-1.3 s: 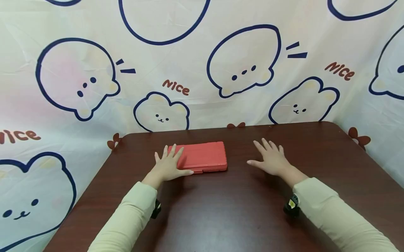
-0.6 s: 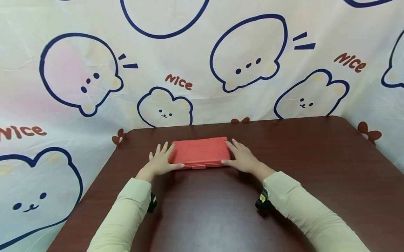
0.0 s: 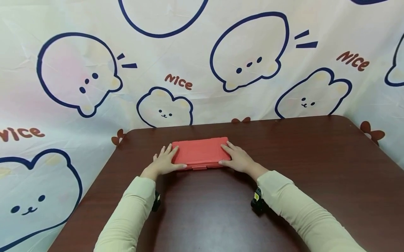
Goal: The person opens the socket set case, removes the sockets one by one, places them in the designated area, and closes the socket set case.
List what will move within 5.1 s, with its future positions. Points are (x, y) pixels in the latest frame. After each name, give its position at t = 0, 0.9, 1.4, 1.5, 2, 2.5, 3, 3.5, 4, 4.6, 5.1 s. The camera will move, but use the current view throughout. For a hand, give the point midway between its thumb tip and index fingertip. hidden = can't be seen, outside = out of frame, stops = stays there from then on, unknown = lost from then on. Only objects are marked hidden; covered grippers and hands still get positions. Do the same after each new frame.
red plastic socket set case: (200, 153) (201, 155) (205, 158) (208, 159) (224, 167) (246, 179) (249, 180) stops
right hand: (216, 153) (215, 154) (221, 158) (224, 160) (243, 168) (267, 184) (270, 186) (263, 187) (267, 194) (255, 197) (249, 190)

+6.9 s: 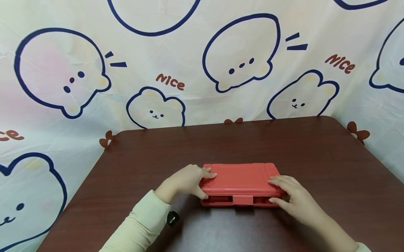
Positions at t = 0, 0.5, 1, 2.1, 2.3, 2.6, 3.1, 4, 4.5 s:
red plastic socket set case: (242, 184) (241, 185) (240, 184) (237, 179) (237, 176) (236, 174) (232, 175) (233, 178) (232, 178)
small metal bit socket: hidden hidden hidden (270, 146) (270, 146) (270, 146) (270, 146) (270, 146) (256, 141)
left hand: (208, 185) (207, 179) (197, 173) (206, 191) (206, 190) (206, 190) (202, 189) stops
right hand: (265, 191) (269, 182) (267, 167) (263, 143) (265, 137) (263, 136) (253, 137) (249, 147) (250, 148)

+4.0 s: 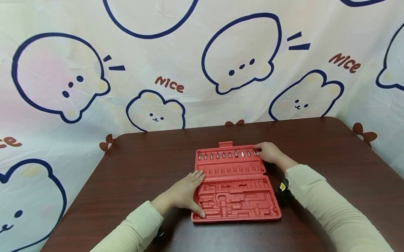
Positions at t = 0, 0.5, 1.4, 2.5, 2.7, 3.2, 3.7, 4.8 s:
small metal bit socket: (256, 153) (255, 153) (256, 153) (274, 164) stops
right hand: (251, 150) (251, 151) (251, 149) (268, 159) (268, 160) (267, 160) (269, 159) (246, 149)

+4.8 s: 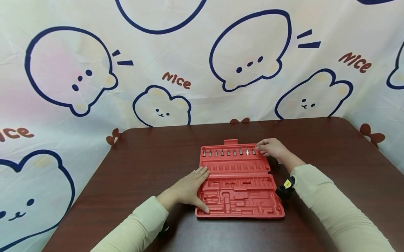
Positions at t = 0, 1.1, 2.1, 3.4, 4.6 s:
small metal bit socket: (254, 151) (254, 151) (254, 151) (286, 158) (285, 162)
right hand: (252, 147) (250, 149) (250, 148) (281, 153) (279, 159)

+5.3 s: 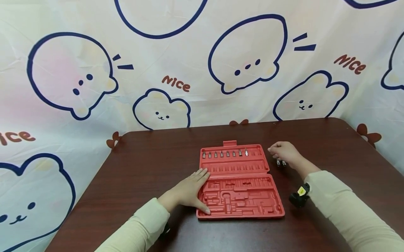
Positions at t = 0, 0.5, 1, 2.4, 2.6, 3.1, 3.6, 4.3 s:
small metal bit socket: (246, 153) (246, 153) (246, 152) (246, 151) (248, 148) (266, 149) (281, 154) (290, 162)
right hand: (266, 149) (250, 147) (242, 148) (242, 146) (244, 142) (262, 143) (277, 148) (283, 157)

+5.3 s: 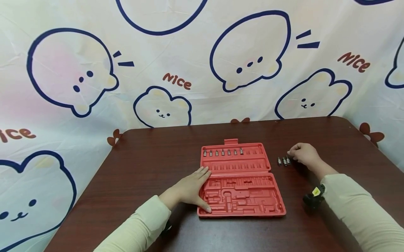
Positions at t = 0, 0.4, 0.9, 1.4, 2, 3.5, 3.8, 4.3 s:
small metal bit socket: (241, 151) (241, 151) (241, 151) (241, 151) (242, 151) (259, 142) (275, 146) (293, 157)
right hand: (285, 152) (272, 146) (250, 143) (239, 145) (237, 149) (256, 137) (272, 139) (288, 150)

